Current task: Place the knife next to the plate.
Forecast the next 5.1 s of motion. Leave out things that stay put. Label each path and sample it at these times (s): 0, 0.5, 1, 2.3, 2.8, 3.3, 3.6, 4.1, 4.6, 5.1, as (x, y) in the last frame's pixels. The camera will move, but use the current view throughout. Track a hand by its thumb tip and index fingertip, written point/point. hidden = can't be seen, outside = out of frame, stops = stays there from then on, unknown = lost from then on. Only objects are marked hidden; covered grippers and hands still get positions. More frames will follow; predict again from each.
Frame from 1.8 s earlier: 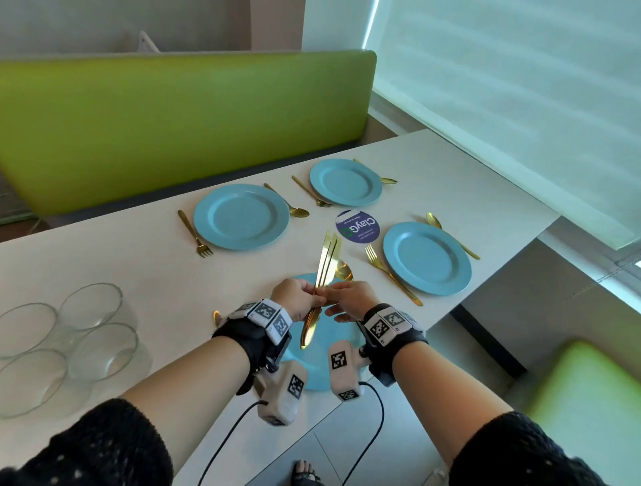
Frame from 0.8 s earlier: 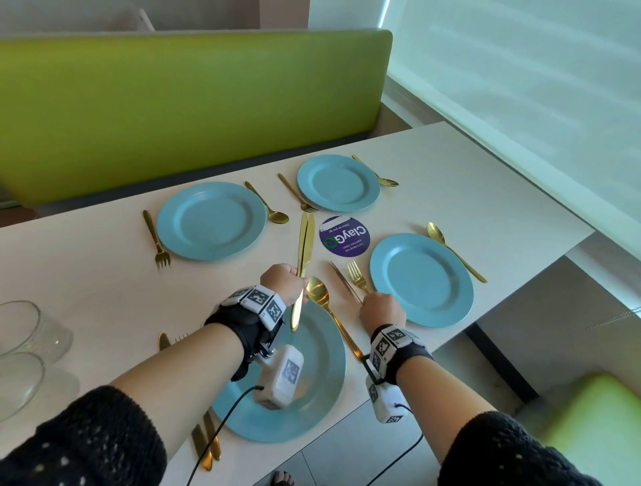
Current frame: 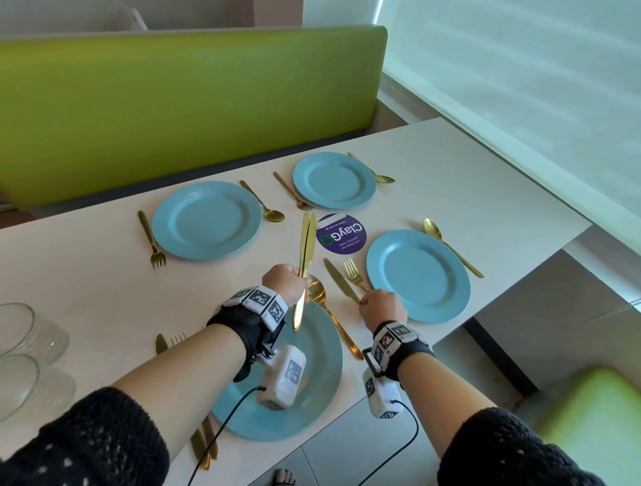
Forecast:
gold knife: (351, 293) (354, 290) (369, 293) stops
gold knife: (306, 267) (307, 266) (305, 270) (279, 191) (277, 187) (278, 187) (279, 189) (288, 201) stops
gold knife: (301, 269) (302, 268) (298, 268) (179, 191) (183, 187) (198, 185) (199, 188) (198, 199) (98, 257) (92, 249)
left hand: (309, 278)/(306, 279) (309, 278)/(308, 277) (306, 279)/(305, 281) (186, 202)/(195, 204) (187, 201)/(194, 200) (202, 202)/(209, 199) (200, 204)/(208, 201) (188, 220)/(201, 221) (121, 275)/(128, 250) (58, 219)/(64, 215)
right hand: (368, 303)/(362, 303) (372, 301)/(367, 302) (343, 283)/(341, 281) (293, 197)/(297, 201) (291, 195)/(292, 196) (290, 192)/(289, 195) (287, 193)/(291, 195) (222, 195)/(220, 191) (128, 269)/(127, 270) (134, 255)/(141, 259)

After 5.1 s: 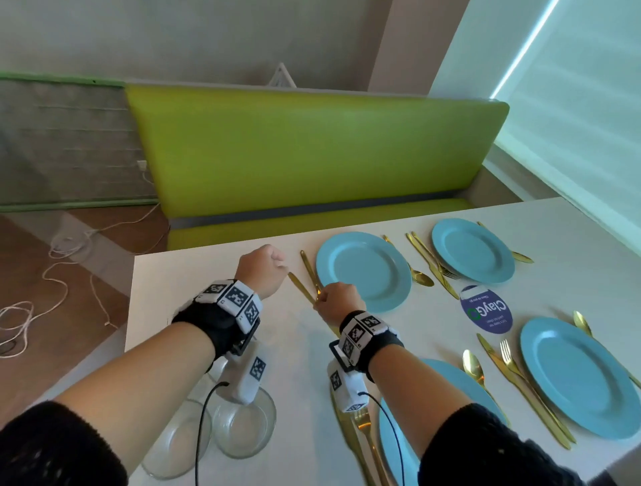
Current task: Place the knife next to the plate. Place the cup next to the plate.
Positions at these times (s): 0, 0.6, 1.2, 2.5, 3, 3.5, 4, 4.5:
gold knife: (309, 297) (297, 278) (299, 270) (307, 295) stops
clear drinking glass: (244, 422) (244, 422) (244, 422) (244, 422) (246, 420) (282, 424) (472, 363) (565, 304)
clear drinking glass: (179, 439) (179, 439) (179, 439) (179, 439) (178, 441) (196, 461) (388, 372) (486, 290)
left hand: (285, 264)/(282, 258) (270, 258)/(277, 256) (273, 258)/(277, 256) outside (213, 466)/(159, 411) (227, 480)/(187, 421) (407, 396)/(370, 333) (495, 308)/(462, 272)
right hand: (322, 302)/(321, 305) (306, 284)/(307, 285) (310, 272)/(308, 273) (282, 470)/(301, 426) (223, 464)/(268, 388) (257, 457)/(298, 403) (447, 377)/(481, 358) (537, 303)/(559, 317)

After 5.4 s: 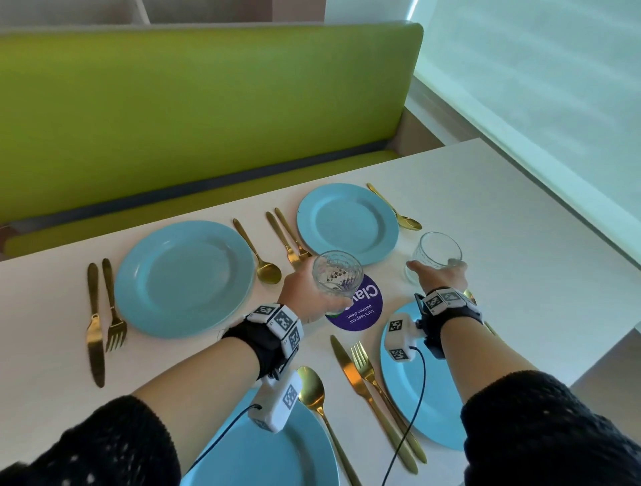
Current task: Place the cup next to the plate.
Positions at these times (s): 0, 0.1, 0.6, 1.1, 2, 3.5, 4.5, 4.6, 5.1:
clear drinking glass: (337, 280) (340, 281) (355, 289) (356, 295) stops
clear drinking glass: outside outside outside outside outside (97, 379) (282, 319) stops
clear drinking glass: outside outside outside outside outside outside (146, 349) (150, 349) (164, 364)
left hand: (355, 304)/(327, 262) (357, 306)/(332, 265) (366, 315)/(343, 272) (368, 333)/(326, 270) outside outside (158, 381)/(136, 322) (160, 381)/(141, 321) (174, 400)/(157, 334)
right hand: (413, 261)/(450, 263) (413, 263)/(450, 263) (409, 270)/(453, 268) (410, 281)/(456, 280) outside/(122, 469) (57, 410)/(131, 361) (255, 334)/(313, 316) (255, 335)/(312, 316) (263, 349)/(320, 313)

